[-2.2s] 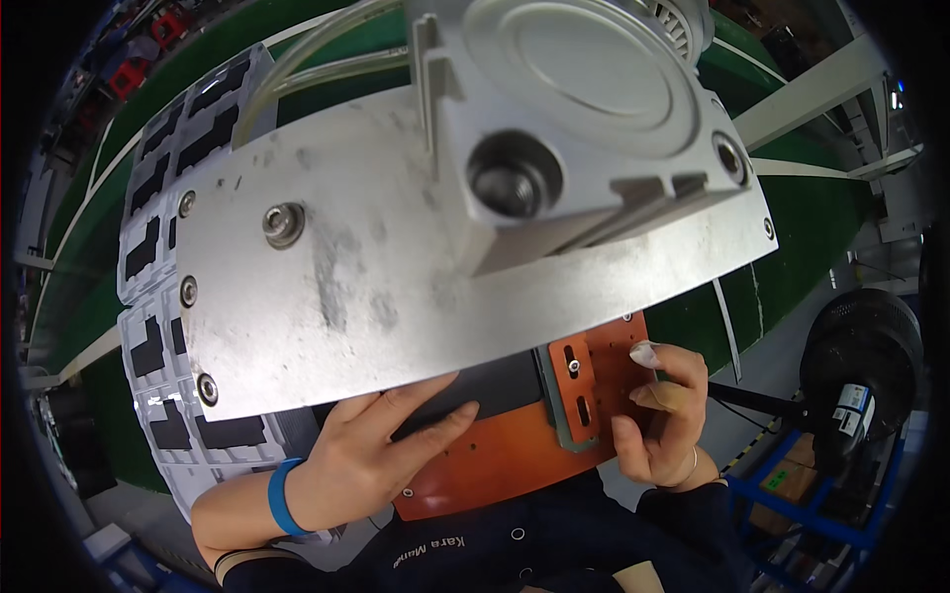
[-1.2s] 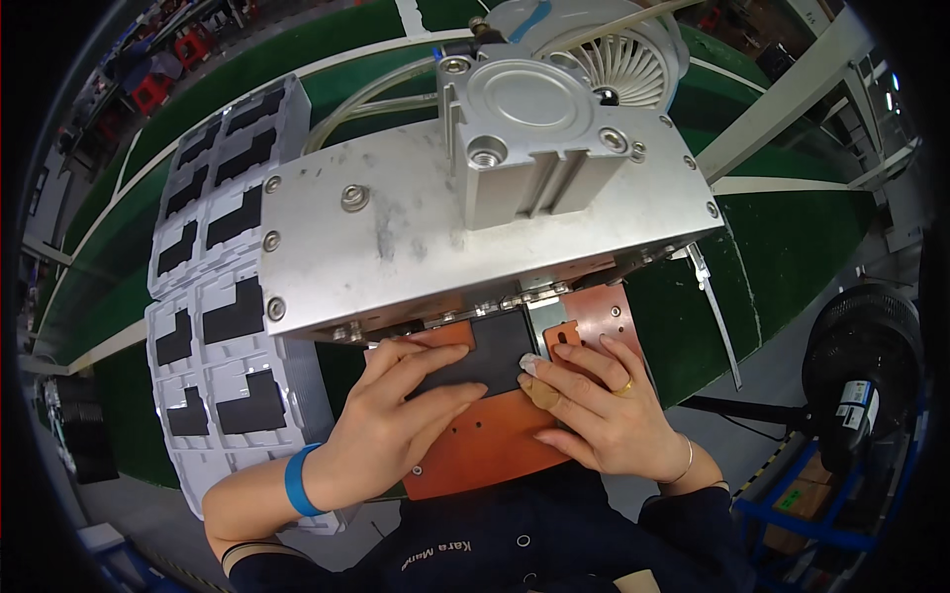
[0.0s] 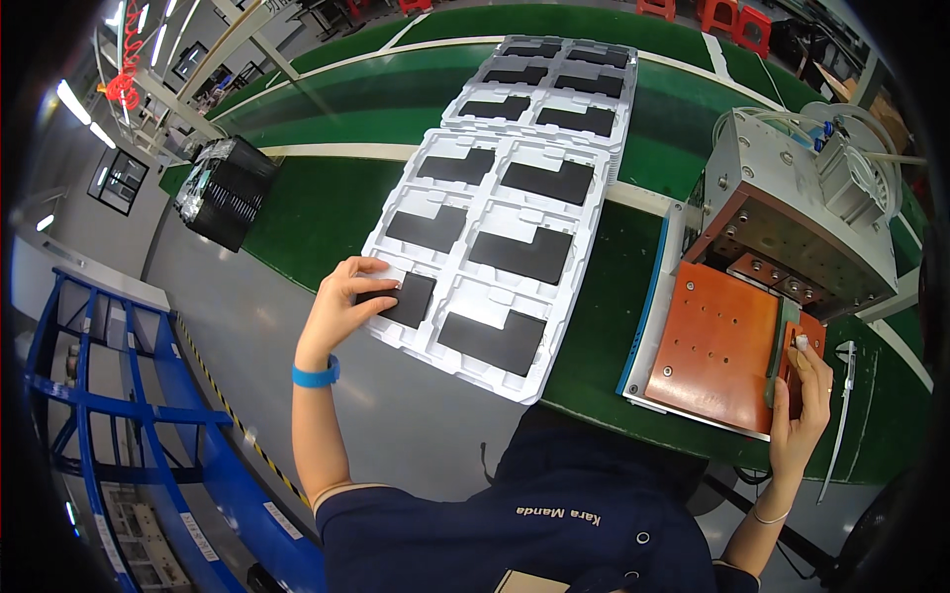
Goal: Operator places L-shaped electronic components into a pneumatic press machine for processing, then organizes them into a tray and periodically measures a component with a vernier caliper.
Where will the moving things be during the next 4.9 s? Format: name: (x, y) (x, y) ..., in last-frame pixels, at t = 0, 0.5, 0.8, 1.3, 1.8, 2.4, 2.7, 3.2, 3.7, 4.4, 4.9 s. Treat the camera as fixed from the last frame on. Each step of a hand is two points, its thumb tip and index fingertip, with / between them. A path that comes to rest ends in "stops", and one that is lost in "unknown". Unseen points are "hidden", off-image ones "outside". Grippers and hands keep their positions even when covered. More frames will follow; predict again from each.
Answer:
black L-shaped battery cell: (404, 301) (398, 301) (387, 302) (387, 302) (379, 294) (374, 223) (455, 100) (489, 108) (502, 104) stops
white plastic tray of cells: (472, 242) (472, 242) (472, 242) (465, 235) (467, 229) (473, 156) (523, 59) (539, 82) (549, 79) (557, 74) (557, 74)
black L-shaped battery cell: hidden hidden hidden hidden hidden hidden (442, 178) (442, 178) (442, 178) (467, 170) (619, 343)
left hand: (385, 297)/(389, 279) (388, 276)/(388, 283) (340, 255)/(343, 252) (361, 266)/(360, 266) (338, 224)/(355, 242) (339, 146)/(358, 129) (411, 55)/(427, 52) (473, 83)/(454, 86) (474, 76)/(467, 84) (480, 163)/(442, 169) (646, 342)/(585, 318)
right hand: (781, 383)/(793, 353) (774, 382)/(787, 358) (771, 385)/(786, 361) (769, 383)/(784, 359) (770, 384)/(784, 362) (766, 385)/(782, 364) (762, 388)/(782, 365) (755, 401)/(779, 376) (759, 386)/(784, 366) stops

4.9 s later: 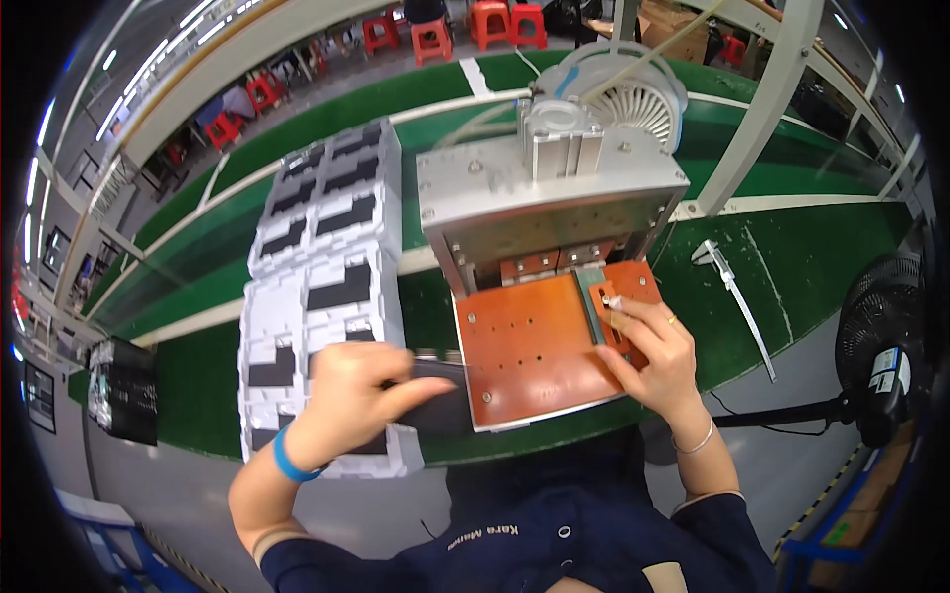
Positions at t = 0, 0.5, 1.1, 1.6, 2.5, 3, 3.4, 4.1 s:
black L-shaped battery cell: (433, 394) (545, 368) (551, 380) (551, 378) (552, 373) (548, 321) (551, 325) (551, 340)
left hand: (446, 385)/(390, 391) (526, 413)/(535, 369) (512, 424)/(542, 390) (512, 424)/(540, 391) (509, 414)/(538, 380) (515, 364)/(540, 329) (517, 366)/(542, 330) (518, 373)/(546, 339)
right hand: (600, 346)/(614, 317) (577, 349)/(577, 334) (572, 349)/(557, 331) (573, 349)/(570, 326) (602, 364)/(603, 333) (591, 385)/(583, 339) (586, 395)/(579, 352) (579, 400)/(576, 360)

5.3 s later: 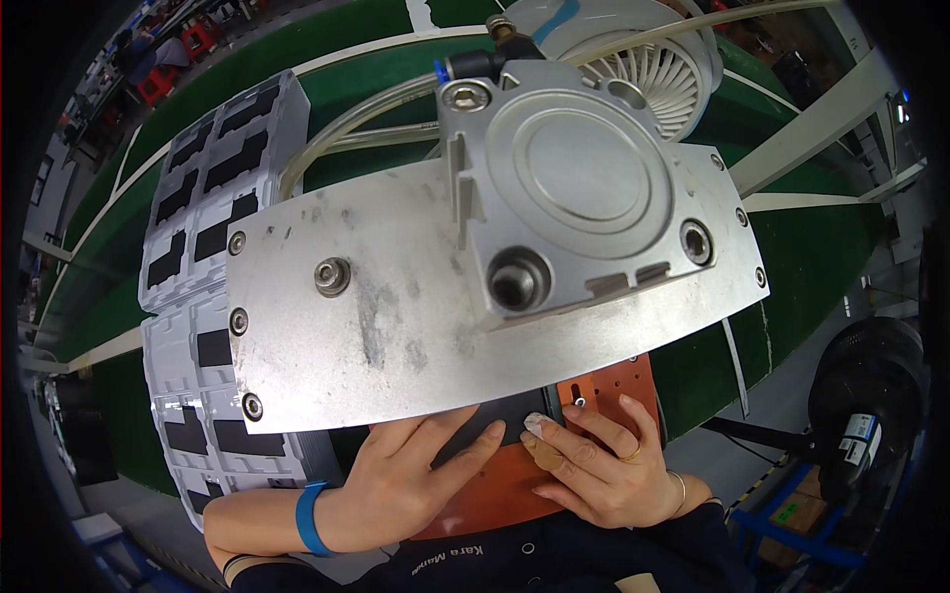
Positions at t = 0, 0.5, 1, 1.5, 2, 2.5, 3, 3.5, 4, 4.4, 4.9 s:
black L-shaped battery cell: (505, 414) (505, 412) (497, 422) (167, 370) (185, 343) (170, 358) stops
black L-shaped battery cell: (214, 347) (214, 347) (214, 347) (214, 347) (214, 347) (224, 347) (490, 520) (497, 494) (497, 482) (499, 480) (502, 420)
left hand: (461, 460)/(496, 432) (462, 459)/(496, 433) (471, 459)/(473, 436) (156, 376)/(157, 363) (174, 336)/(170, 326) (242, 345)/(220, 331) (466, 489)/(443, 462) (455, 502)/(485, 480) (448, 514)/(485, 487) (443, 509)/(485, 487) (447, 460)/(481, 432)
right hand: (539, 487)/(542, 452) (537, 484)/(540, 452) (564, 456)/(573, 425) (577, 432)/(590, 406) (576, 430)/(588, 407) (559, 438)/(578, 416) (578, 447)/(585, 424) (525, 437)/(521, 425) (557, 432)/(553, 426) (569, 418)/(561, 410) (552, 466)/(549, 434)

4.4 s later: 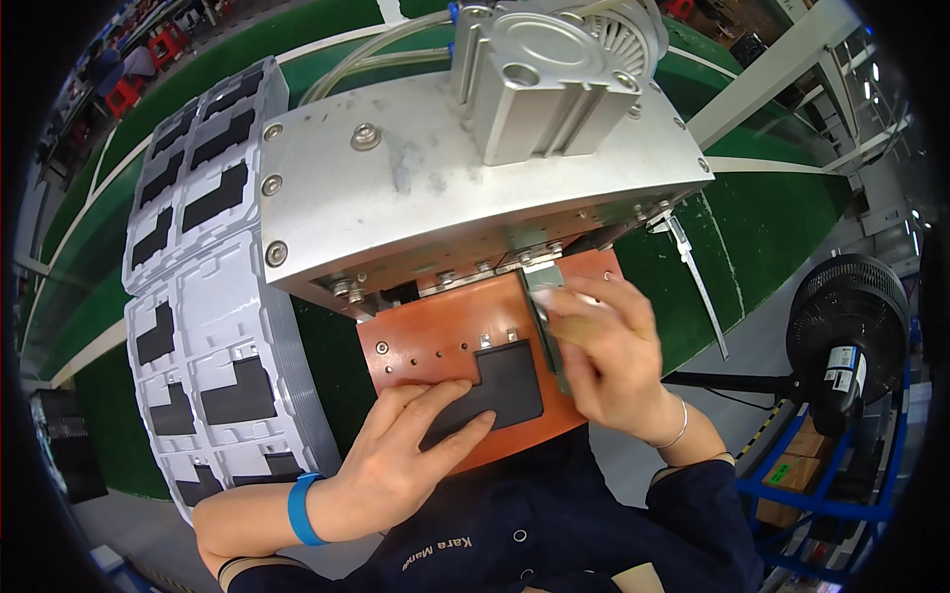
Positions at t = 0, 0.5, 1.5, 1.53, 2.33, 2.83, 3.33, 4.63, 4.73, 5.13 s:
black L-shaped battery cell: (500, 390) (495, 329) (495, 353) (495, 353) (494, 342) (492, 332) (504, 340) (209, 309) stops
black L-shaped battery cell: (239, 397) (239, 397) (239, 397) (239, 397) (239, 397) (239, 397) (239, 397) (250, 377) (240, 386) (451, 387)
left hand: (443, 451)/(484, 416) (442, 395)/(474, 358) (444, 406)/(480, 372) (444, 406)/(480, 371) (449, 402)/(478, 368) (446, 398)/(478, 363) (457, 383)/(468, 350) (266, 404)/(225, 387) (259, 409)/(220, 399) (451, 409)/(395, 404)
right hand: (557, 338)/(549, 323) (547, 393)/(540, 356) (538, 416)/(529, 373) (538, 416)/(529, 373) (542, 410)/(537, 374) (537, 410)/(535, 376) (556, 390)/(557, 344) (565, 366)/(570, 335) (566, 364)/(570, 330) (574, 352)/(575, 336)

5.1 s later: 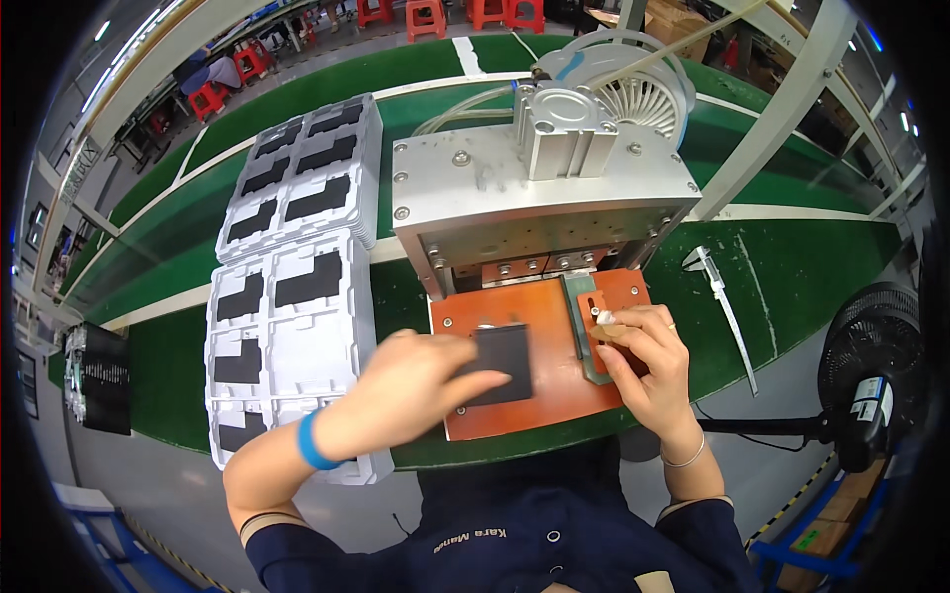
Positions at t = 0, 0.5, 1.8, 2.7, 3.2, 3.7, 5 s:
black L-shaped battery cell: (494, 368) (528, 375) (533, 338) (531, 359) (535, 362) (534, 348) (529, 335)
left hand: (491, 381)/(446, 374) (491, 412)/(516, 379) (490, 379)/(526, 345) (493, 381)/(528, 349) (498, 382)/(528, 352) (498, 376)/(525, 341) (506, 369)/(509, 309)
right hand: (599, 350)/(600, 334) (547, 356)/(540, 338) (573, 388)/(571, 348) (562, 411)/(562, 378) (582, 396)/(595, 372) (567, 395)/(568, 356) (567, 383)/(567, 340)

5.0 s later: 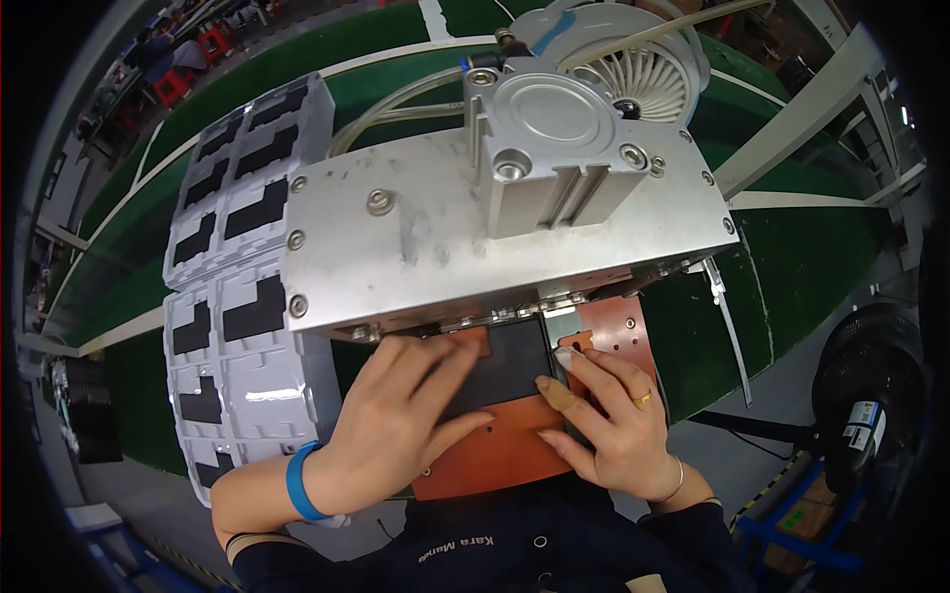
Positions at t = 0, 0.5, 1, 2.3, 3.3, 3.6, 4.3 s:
black L-shaped battery cell: (505, 368) (459, 419) (286, 382) (266, 403) stops
black L-shaped battery cell: (200, 405) (200, 405) (200, 405) (422, 450) (508, 411) (508, 410) (506, 366)
left hand: (477, 419)/(479, 356) (404, 450)/(404, 417) (268, 394)/(268, 374) (410, 407)/(370, 374) (457, 455)/(495, 425) (453, 452)/(497, 424) (458, 420)/(490, 388)
right hand: (547, 427)/(549, 383) (589, 402)/(601, 363) (588, 390)/(597, 362) (570, 401)/(585, 378) (542, 380)/(543, 360) (551, 375)/(545, 363) (548, 432)/(550, 392)

